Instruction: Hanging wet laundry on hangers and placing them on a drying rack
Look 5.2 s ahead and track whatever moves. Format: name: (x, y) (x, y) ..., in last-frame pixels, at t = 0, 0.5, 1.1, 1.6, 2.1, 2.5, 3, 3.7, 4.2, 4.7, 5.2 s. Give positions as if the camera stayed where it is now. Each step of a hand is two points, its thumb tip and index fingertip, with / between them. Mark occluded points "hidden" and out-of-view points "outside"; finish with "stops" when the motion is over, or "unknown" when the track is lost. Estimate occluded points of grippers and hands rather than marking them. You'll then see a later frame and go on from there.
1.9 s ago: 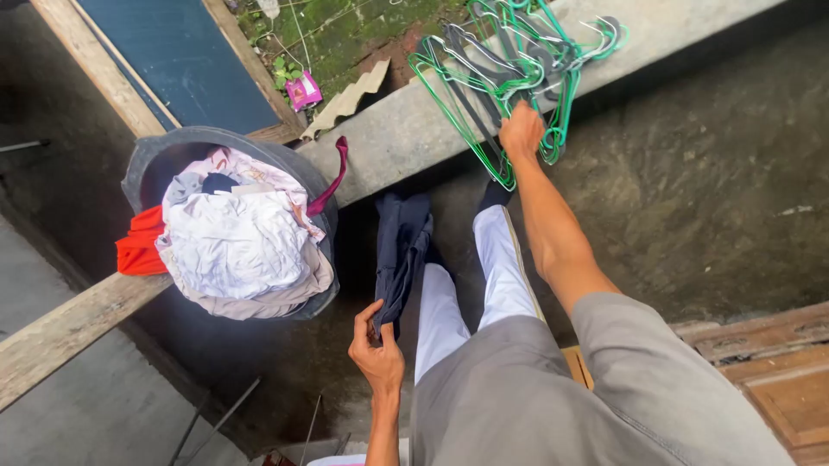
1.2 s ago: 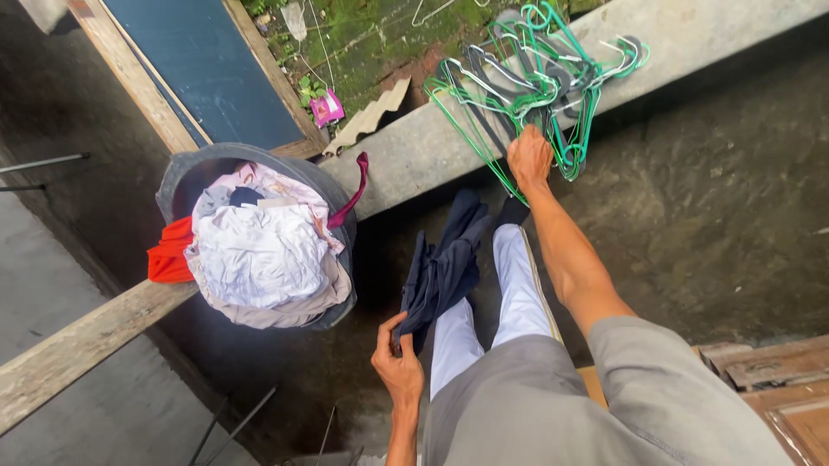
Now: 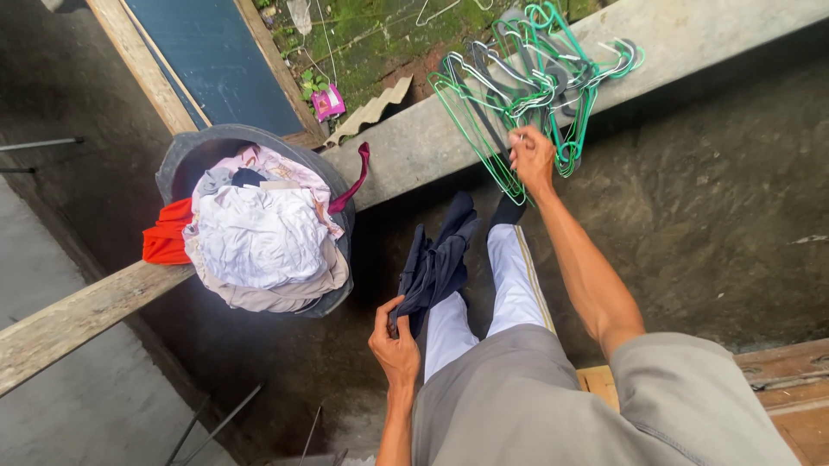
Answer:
navy T-shirt: (435, 265) (423, 287) (455, 368) outside outside outside outside (763, 329) outside hidden hidden
green wire hanger: (495, 145) (541, 246) (530, 428) outside outside outside outside outside hidden hidden hidden
left hand: (400, 313)/(403, 299) (411, 293)/(400, 282) (522, 409)/(535, 404) outside outside outside outside (688, 200)/(742, 127) unknown
right hand: (513, 137)/(510, 136) (542, 235)/(532, 224) (524, 407)/(515, 394) outside outside outside outside outside unknown

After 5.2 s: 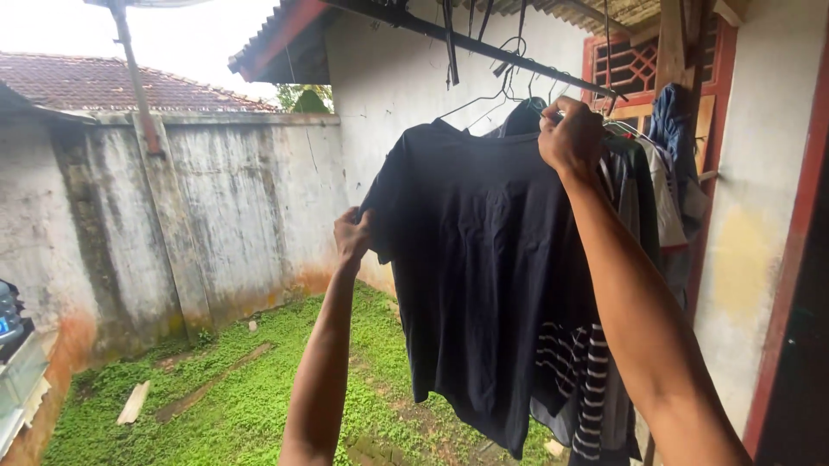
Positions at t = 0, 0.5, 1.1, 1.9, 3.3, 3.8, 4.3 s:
navy T-shirt: (477, 272) (477, 279) (512, 367) hidden hidden hidden hidden
green wire hanger: (501, 104) (477, 121) hidden hidden hidden hidden hidden
left hand: (373, 209)/(371, 210) (359, 228)/(359, 224) outside/(348, 451) outside outside outside outside
right hand: (547, 121)/(546, 120) (515, 136)/(517, 133) (491, 449)/(488, 450) outside outside outside outside

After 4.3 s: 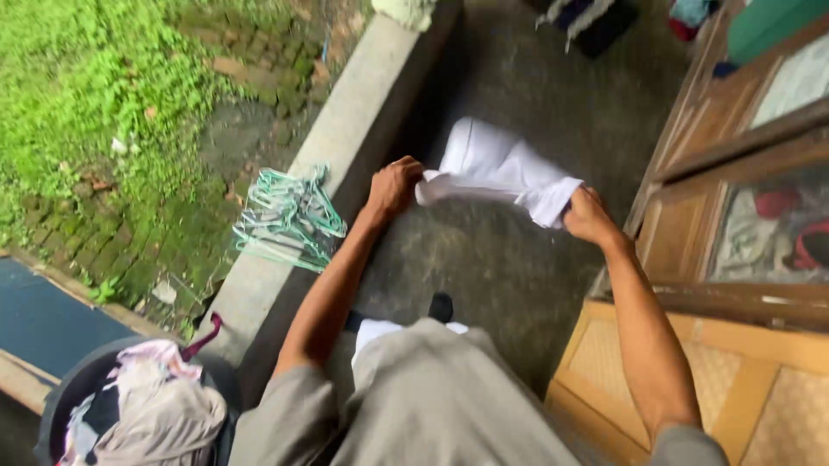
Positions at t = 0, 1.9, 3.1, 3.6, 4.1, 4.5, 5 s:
white printed T-shirt: (499, 175) (157, 269) (124, 221) (184, 228) (268, 245) (301, 229) (303, 233)
green wire hanger: hidden hidden (238, 163) (279, 247) (332, 258) (360, 247) (336, 217)
left hand: (415, 162)/(420, 165) (104, 311)/(91, 319) (90, 217)/(81, 208) (169, 206)/(157, 204) (226, 187)/(213, 193) (267, 189)/(246, 187) (304, 214)/(282, 205)
right hand: (565, 197)/(555, 189) (320, 217)/(326, 210) (239, 159)/(227, 158) (287, 242)/(270, 235) (338, 251)/(332, 246) (368, 241)/(359, 234) (325, 219)/(312, 208)

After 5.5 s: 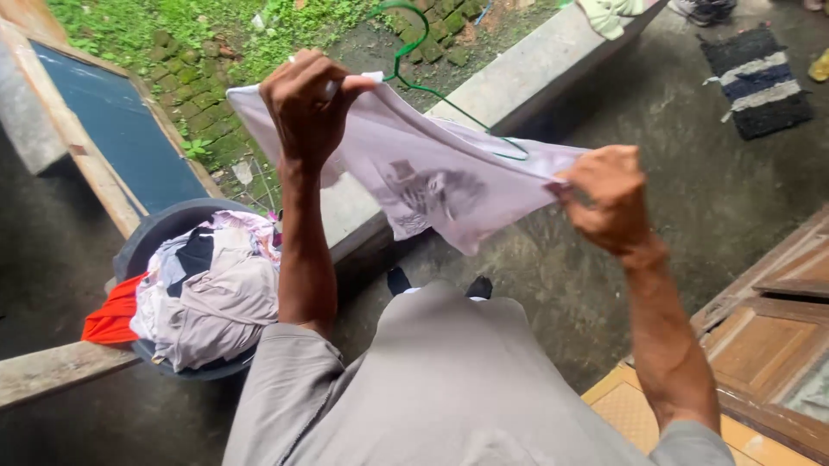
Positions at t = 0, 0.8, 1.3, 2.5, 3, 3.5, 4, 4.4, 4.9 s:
white printed T-shirt: (434, 175) (410, 128) (444, 168) (587, 124) outside outside outside outside outside
green wire hanger: (414, 93) (454, 32) (475, 12) outside outside hidden hidden hidden hidden
left hand: (380, 81)/(350, 94) (269, 66)/(268, 63) (346, 60)/(300, 11) outside outside outside outside outside (424, 127)/(422, 120)
right hand: (542, 186)/(553, 179) (551, 85)/(548, 98) (576, 97)/(571, 102) outside outside unknown

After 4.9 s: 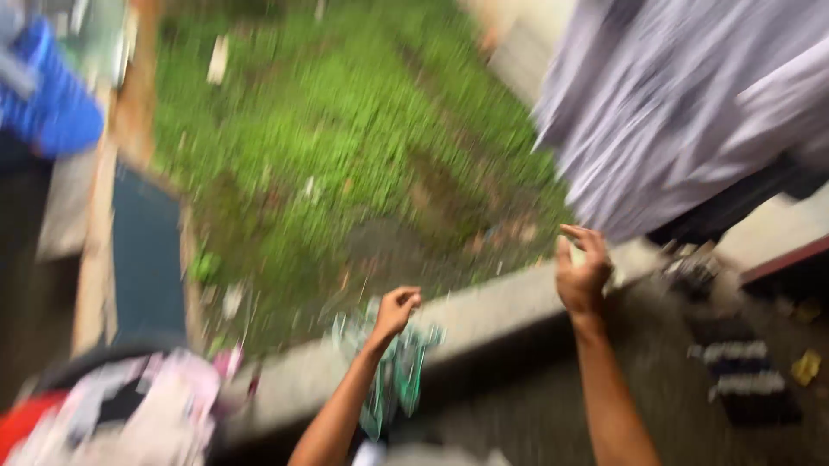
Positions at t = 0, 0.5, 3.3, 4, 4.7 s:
beige garment: (129, 440) (129, 440) hidden (256, 451) (237, 381)
left hand: (417, 296)/(418, 289) (262, 414)/(258, 409) unknown
right hand: (560, 241)/(559, 230) (335, 436)/(327, 420) unknown

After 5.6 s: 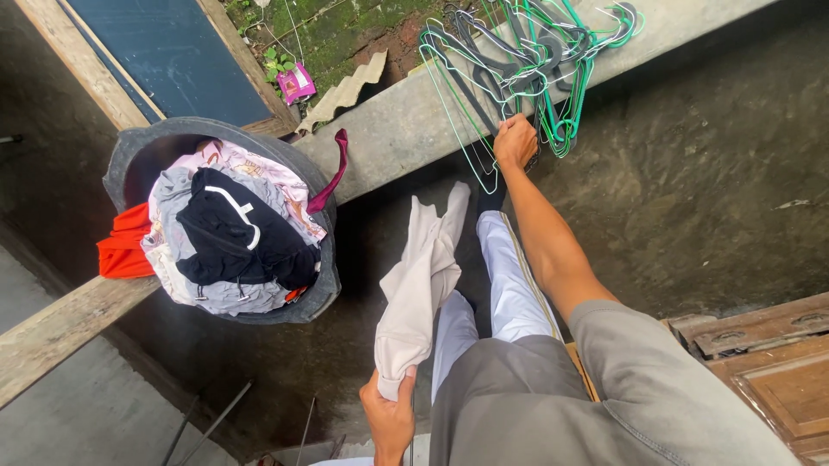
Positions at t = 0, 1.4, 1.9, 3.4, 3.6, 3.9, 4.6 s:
beige garment: (417, 287) outside outside hidden outside outside outside
left hand: (410, 369)/(406, 389) outside outside unknown
right hand: (504, 122)/(506, 129) outside outside outside outside outside outside

